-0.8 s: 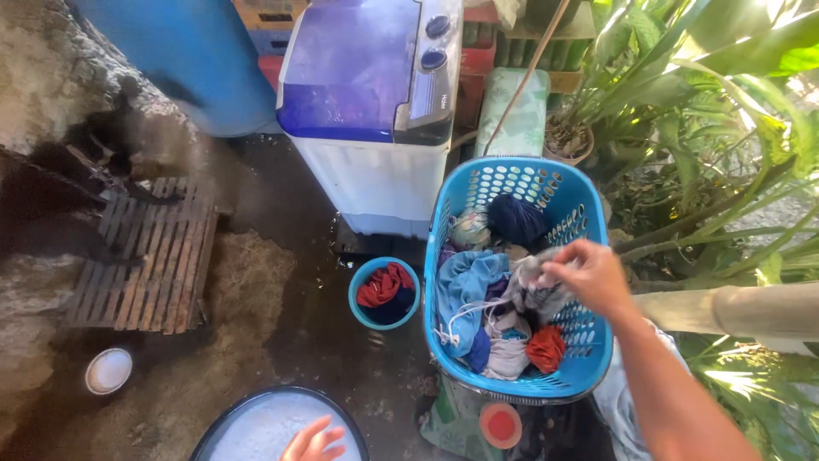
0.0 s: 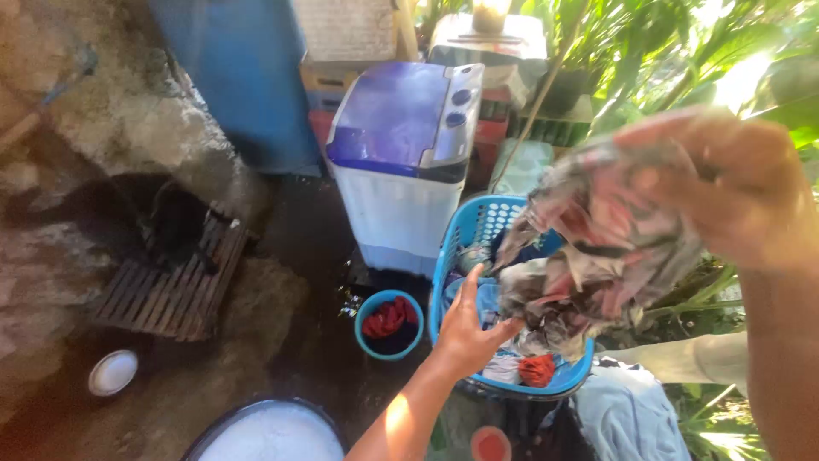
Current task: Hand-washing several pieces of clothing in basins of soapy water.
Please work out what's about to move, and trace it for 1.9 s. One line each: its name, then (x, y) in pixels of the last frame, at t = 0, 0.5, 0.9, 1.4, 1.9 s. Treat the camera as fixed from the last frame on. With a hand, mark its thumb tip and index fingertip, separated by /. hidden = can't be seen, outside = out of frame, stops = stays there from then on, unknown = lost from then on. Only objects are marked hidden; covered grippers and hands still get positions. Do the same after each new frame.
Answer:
pink and green leaf-print garment: (601, 250) (564, 189) (195, 338) outside outside
left hand: (518, 323)/(475, 263) (442, 304)/(441, 290) outside unknown
right hand: (647, 178)/(633, 146) (700, 12)/outside (374, 165)/(372, 155) outside outside

